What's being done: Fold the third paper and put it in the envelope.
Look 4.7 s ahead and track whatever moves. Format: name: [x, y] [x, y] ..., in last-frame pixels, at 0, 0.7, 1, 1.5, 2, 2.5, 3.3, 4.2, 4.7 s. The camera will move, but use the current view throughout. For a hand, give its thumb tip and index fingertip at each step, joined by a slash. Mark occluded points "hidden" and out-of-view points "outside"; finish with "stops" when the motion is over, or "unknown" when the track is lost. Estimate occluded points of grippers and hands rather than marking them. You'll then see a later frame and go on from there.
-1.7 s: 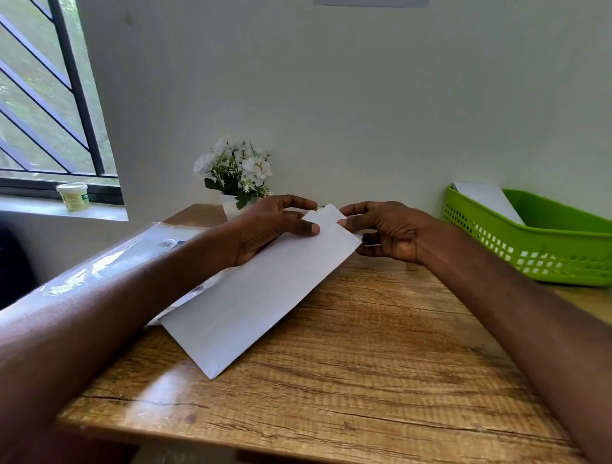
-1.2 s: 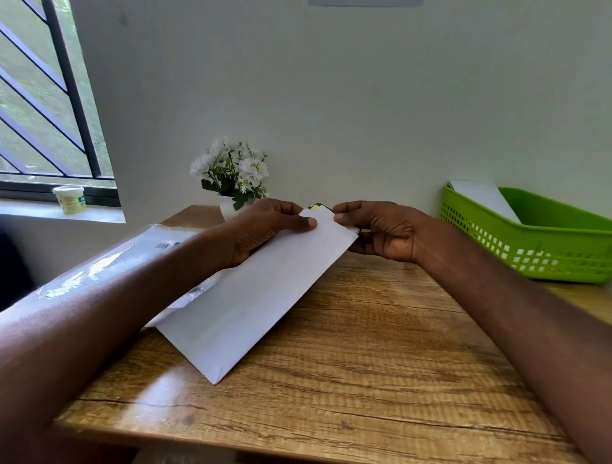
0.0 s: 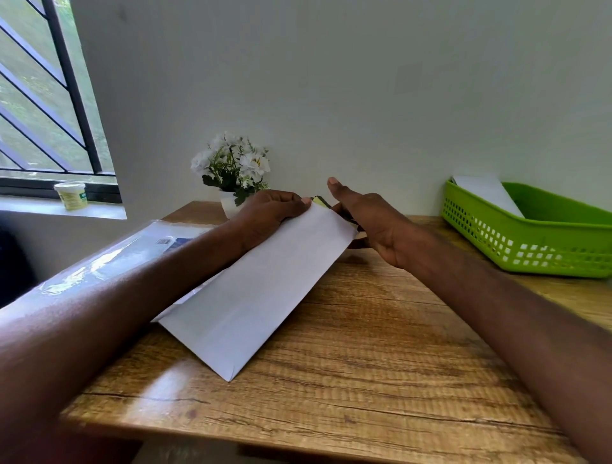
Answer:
white envelope: [262, 287] [288, 291] [291, 295] [291, 298] [282, 289] [311, 290] [295, 285] [318, 293] [334, 249]
left hand: [308, 203]/[304, 219] [294, 211]/[308, 199] [305, 201]/[310, 204] [310, 197]/[310, 202] [301, 203]/[301, 187] [292, 205]/[293, 199] [299, 201]/[299, 204] [307, 204]/[305, 216] [280, 178]/[277, 184]
right hand: [329, 178]/[325, 216] [336, 225]/[325, 209] [330, 212]/[327, 210] [325, 214]/[324, 202] [341, 194]/[344, 196] [334, 211]/[341, 200] [347, 192]/[350, 196] [323, 215]/[322, 210] [330, 218]/[327, 215]

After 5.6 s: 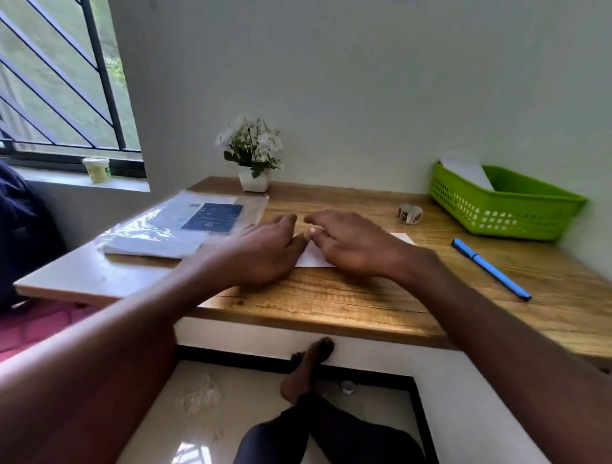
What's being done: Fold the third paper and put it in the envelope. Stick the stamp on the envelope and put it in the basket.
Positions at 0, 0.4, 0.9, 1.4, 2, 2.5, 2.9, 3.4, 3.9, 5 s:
white envelope: [316, 255] [328, 254] [311, 254] [341, 258] [362, 249] stops
roll of stamps: [409, 214] [409, 214] [409, 214] [409, 214] [409, 214] [402, 205] [403, 195] [400, 196] [400, 199] [407, 218]
small postage stamp: hidden hidden hidden hidden hidden hidden [397, 190] [395, 192] [395, 195] [390, 202]
left hand: [308, 236]/[298, 222] [309, 248]/[303, 224] [308, 244]/[303, 223] [309, 248]/[308, 227] [366, 189]/[370, 192] [391, 199]/[394, 183] [396, 198]/[398, 176] [395, 201]/[396, 183] [392, 187]/[391, 185] [385, 201]/[381, 198]
right hand: [309, 232]/[302, 219] [350, 246]/[352, 229] [309, 242]/[310, 222] [380, 254]/[383, 236] [424, 194]/[401, 187] [402, 198]/[401, 197] [407, 195]/[401, 190] [407, 194]/[398, 189] [402, 195]/[394, 191] [406, 208]/[416, 211]

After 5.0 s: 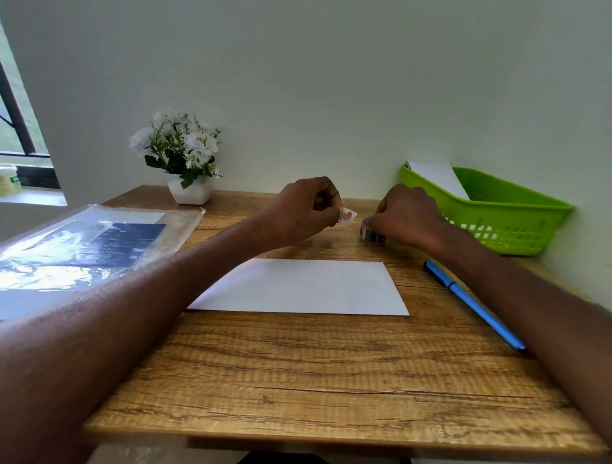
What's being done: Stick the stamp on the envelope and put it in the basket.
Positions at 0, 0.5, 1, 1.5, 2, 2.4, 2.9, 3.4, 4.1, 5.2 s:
white envelope: [304, 286] [304, 286] [304, 286] [304, 286] [304, 286] [304, 286] [304, 286] [304, 286] [304, 286] [294, 275]
small postage stamp: [347, 215] [339, 198] [337, 198] [338, 196] [344, 191] [343, 190] [343, 180] [344, 187] [346, 186] [357, 225]
left hand: [342, 214]/[336, 211] [335, 192]/[329, 201] [331, 188]/[324, 200] [333, 182]/[326, 196] [338, 191]/[337, 195] [342, 188]/[333, 193] [342, 184]/[333, 187] [346, 186]/[335, 196] [341, 187]/[336, 191] [333, 272]/[346, 255]
right hand: [369, 221]/[381, 223] [337, 185]/[338, 192] [334, 183]/[334, 191] [335, 179]/[336, 188] [345, 178]/[344, 185] [342, 188]/[348, 188] [341, 179]/[347, 183] [340, 187]/[352, 195] [353, 184]/[355, 178] [358, 224]/[354, 220]

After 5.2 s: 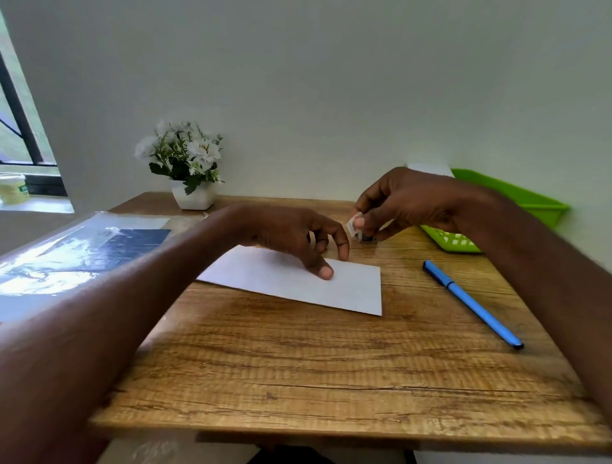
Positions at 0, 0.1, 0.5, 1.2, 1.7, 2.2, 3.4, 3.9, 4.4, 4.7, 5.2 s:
small postage stamp: [355, 228] [355, 237] [369, 259] [366, 263] stops
left hand: [333, 273]/[345, 257] [328, 270]/[347, 254] [336, 270]/[344, 253] [336, 269]/[344, 252] [337, 268]/[344, 251] [337, 267]/[351, 247] [339, 271]/[358, 256] [341, 270]/[360, 254] [336, 271]/[342, 254] [335, 270]/[354, 253] [336, 271]/[349, 254]
right hand: [356, 226]/[352, 222] [358, 238]/[352, 235] [371, 255]/[364, 256] [365, 263]/[356, 247] [366, 265]/[357, 246] [361, 268]/[354, 247] [365, 269]/[373, 262] [360, 279]/[373, 263] [379, 269]/[377, 262] [366, 255]/[374, 252] [367, 274]/[373, 261]

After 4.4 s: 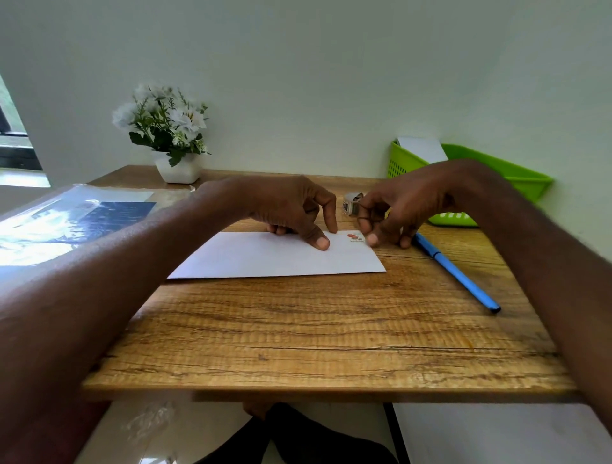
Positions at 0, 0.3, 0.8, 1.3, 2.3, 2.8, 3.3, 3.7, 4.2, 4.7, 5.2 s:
white envelope: [278, 254] [278, 253] [278, 254] [293, 258] [244, 267] [255, 258] [298, 153] [368, 23] [454, 100] [443, 155] [442, 158]
small postage stamp: [356, 237] [355, 236] [354, 237] [352, 232] hidden hidden hidden hidden [496, 156] hidden hidden
left hand: [327, 241]/[333, 226] [326, 240]/[345, 224] [327, 241]/[340, 226] [319, 237]/[320, 230] [230, 259]/[194, 253] [220, 222]/[206, 212] [210, 142]/[196, 135] [273, 23]/outside [377, 63]/[385, 45] [404, 138]/[405, 126] [420, 151]/[408, 147]
right hand: [369, 240]/[368, 234] [356, 227]/[365, 224] [358, 244]/[363, 232] [358, 231]/[358, 212] [325, 269]/[313, 251] [314, 275]/[306, 257] [354, 151]/[347, 142] [432, 27]/[423, 20] [485, 100]/[482, 89] [479, 177]/[479, 166] [453, 181]/[471, 180]

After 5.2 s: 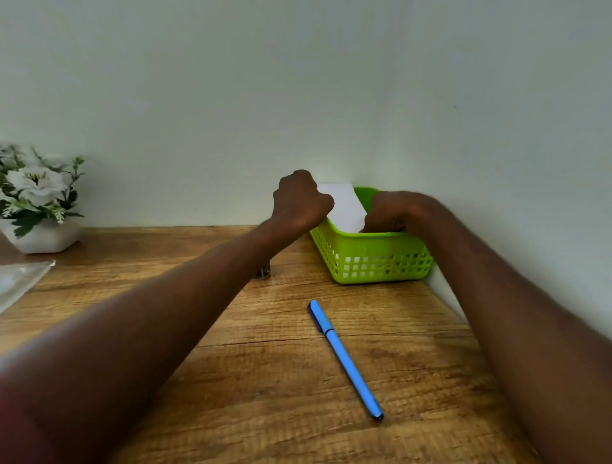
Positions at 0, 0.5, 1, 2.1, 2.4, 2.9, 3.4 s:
white envelope: [344, 210] [340, 210] hidden [316, 216] stops
roll of stamps: [263, 272] [263, 272] [263, 272] [252, 268] [219, 256] [215, 260] [215, 260]
blue pen: [345, 359] [345, 359] [345, 359] [345, 359] [345, 359] [345, 359] [298, 304]
left hand: [323, 204]/[315, 198] [322, 190]/[313, 200] [210, 253]/[193, 237] [188, 287]/[165, 267] [187, 284]/[162, 265] [174, 287]/[152, 272] [178, 290]/[157, 276]
right hand: [363, 231]/[379, 229] [359, 229]/[372, 224] [283, 191]/[278, 183] [240, 278]/[264, 256] [209, 262]/[229, 254] [306, 278]/[326, 265] [281, 275]/[305, 266]

